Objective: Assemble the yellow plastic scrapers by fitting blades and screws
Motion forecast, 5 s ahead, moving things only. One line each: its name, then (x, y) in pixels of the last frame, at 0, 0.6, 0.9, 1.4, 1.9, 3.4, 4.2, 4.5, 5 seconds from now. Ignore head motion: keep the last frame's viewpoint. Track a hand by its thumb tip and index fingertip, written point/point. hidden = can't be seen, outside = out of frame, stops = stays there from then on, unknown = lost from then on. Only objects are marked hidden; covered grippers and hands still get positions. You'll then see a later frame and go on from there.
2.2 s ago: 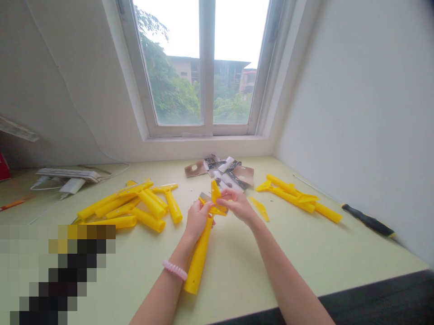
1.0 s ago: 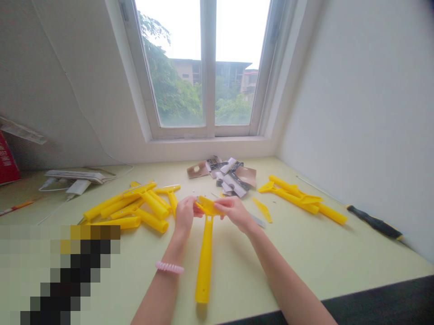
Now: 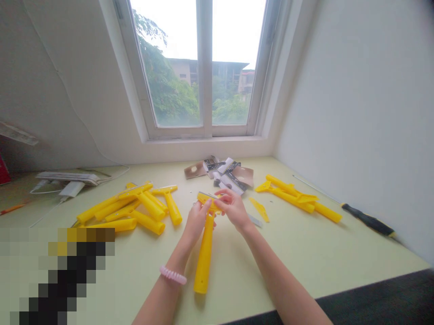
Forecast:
yellow plastic scraper handle: (205, 248) (195, 238) (193, 237) (199, 247) (202, 253) (197, 240) (194, 232) (194, 234) (198, 244)
yellow scraper clamp plate: (207, 201) (196, 197) (191, 197) (208, 204) (214, 208) (199, 200) (180, 196) (184, 196) (201, 200)
left hand: (211, 200)/(212, 203) (200, 197)/(198, 201) (193, 196)/(192, 201) (209, 204)/(209, 205) (218, 207)/(219, 207) (201, 200)/(200, 203) (184, 195)/(183, 200) (188, 196)/(186, 200) (207, 201)/(206, 203)
right hand: (215, 201)/(215, 196) (222, 194)/(220, 196) (213, 204)/(210, 203) (216, 195)/(214, 196) (213, 204)/(212, 202) (219, 193)/(218, 195) (204, 198)/(202, 202) (208, 199)/(206, 203) (214, 203)/(212, 205)

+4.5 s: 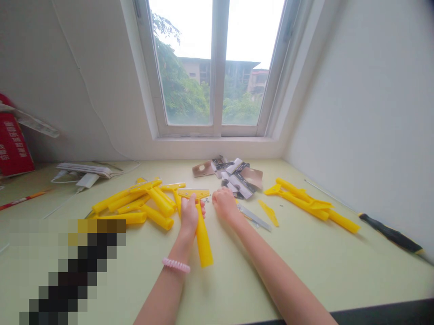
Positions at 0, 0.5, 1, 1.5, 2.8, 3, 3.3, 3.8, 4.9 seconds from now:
yellow plastic scraper handle: (202, 232) (206, 243) (204, 243) (204, 242) (208, 243) (205, 255) (205, 256) (200, 236) (192, 223)
yellow scraper clamp plate: (193, 194) (210, 199) (210, 199) (210, 198) (220, 198) (219, 198) (219, 201) (207, 189) hidden
left hand: (196, 194)/(195, 198) (215, 201)/(214, 202) (216, 200)/(214, 202) (215, 199)/(214, 201) (219, 201)/(213, 186) (223, 217)/(228, 198) (219, 217)/(227, 201) (209, 203)/(212, 192) (202, 195)/(198, 187)
right hand: (215, 198)/(213, 202) (223, 203)/(221, 204) (221, 205)/(221, 201) (221, 204)/(221, 204) (228, 200)/(230, 193) (228, 200)/(230, 194) (227, 201)/(229, 195) (227, 188)/(221, 187) (224, 202)/(219, 205)

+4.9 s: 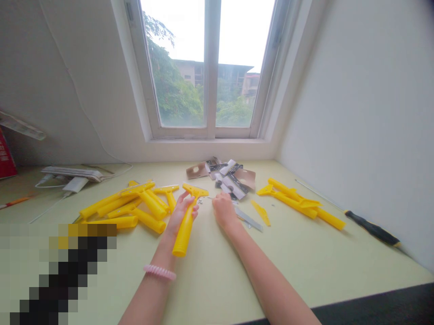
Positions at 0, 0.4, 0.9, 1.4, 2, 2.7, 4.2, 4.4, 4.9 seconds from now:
small thin screwdriver: hidden hidden hidden hidden hidden (224, 199) (231, 192) stops
left hand: (195, 197)/(191, 189) (194, 198)/(190, 190) (204, 203)/(201, 194) (204, 202)/(203, 193) (203, 203)/(202, 193) (195, 199)/(192, 190) (198, 200)/(194, 192) stops
right hand: (218, 203)/(213, 207) (220, 201)/(213, 200) (216, 198)/(215, 196) (215, 198)/(215, 196) (217, 196)/(215, 196) (225, 200)/(222, 198) (233, 188)/(232, 193) (233, 188)/(232, 193) (237, 188)/(233, 190)

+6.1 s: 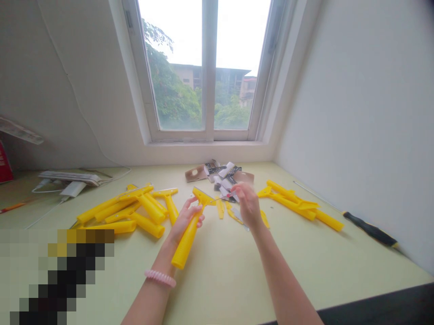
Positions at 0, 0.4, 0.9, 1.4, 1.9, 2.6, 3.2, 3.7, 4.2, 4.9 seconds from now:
yellow plastic scraper handle: (188, 236) (187, 237) (186, 235) (185, 235) (184, 234) (185, 236) (185, 235) (186, 236) (186, 235) (183, 225)
small thin screwdriver: (233, 193) (233, 194) (230, 195) (229, 197) (228, 198) (228, 199) (228, 200) (229, 201) (226, 203) (210, 195)
left hand: (202, 207)/(199, 198) (202, 207)/(200, 198) (201, 205)/(197, 197) (200, 206)/(196, 198) (199, 205)/(195, 198) (200, 206)/(197, 198) (201, 206)/(197, 198) (202, 207)/(198, 198) (200, 207)/(196, 198) (186, 197)/(177, 190)
right hand: (240, 189)/(232, 193) (235, 188)/(236, 192) (235, 191)/(233, 191) (232, 193)/(231, 194) (230, 195)/(230, 193) (229, 193)/(229, 196) (228, 196)/(229, 196) (229, 195)/(230, 198) (223, 201)/(229, 206) (206, 201)/(206, 202)

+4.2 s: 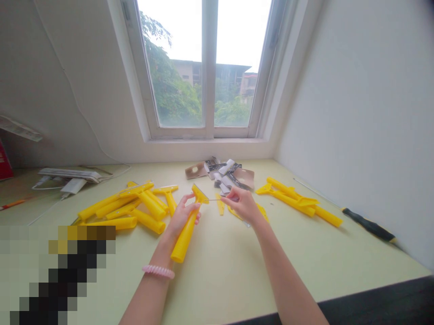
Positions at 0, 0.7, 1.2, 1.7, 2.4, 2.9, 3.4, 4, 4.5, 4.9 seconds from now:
yellow plastic scraper handle: (186, 231) (183, 221) (182, 221) (183, 222) (183, 222) (184, 222) (184, 223) (193, 233) (195, 235) (193, 230)
small thin screwdriver: (227, 200) (210, 191) (202, 196) (202, 197) (202, 198) (204, 198) (205, 197) (214, 187) stops
left hand: (200, 203)/(196, 195) (186, 194)/(177, 186) (183, 194)/(174, 189) (183, 196)/(175, 190) (184, 197)/(175, 191) (185, 197)/(176, 192) (186, 197)/(178, 192) (205, 201)/(200, 194) (208, 204)/(203, 198) (203, 200)/(195, 195)
right hand: (224, 198)/(229, 202) (206, 197)/(206, 198) (203, 203)/(202, 203) (205, 203)/(204, 205) (207, 204)/(204, 206) (208, 205)/(205, 204) (208, 202)/(208, 205) (205, 190)/(205, 191) (207, 191)/(208, 192) (212, 186)/(209, 182)

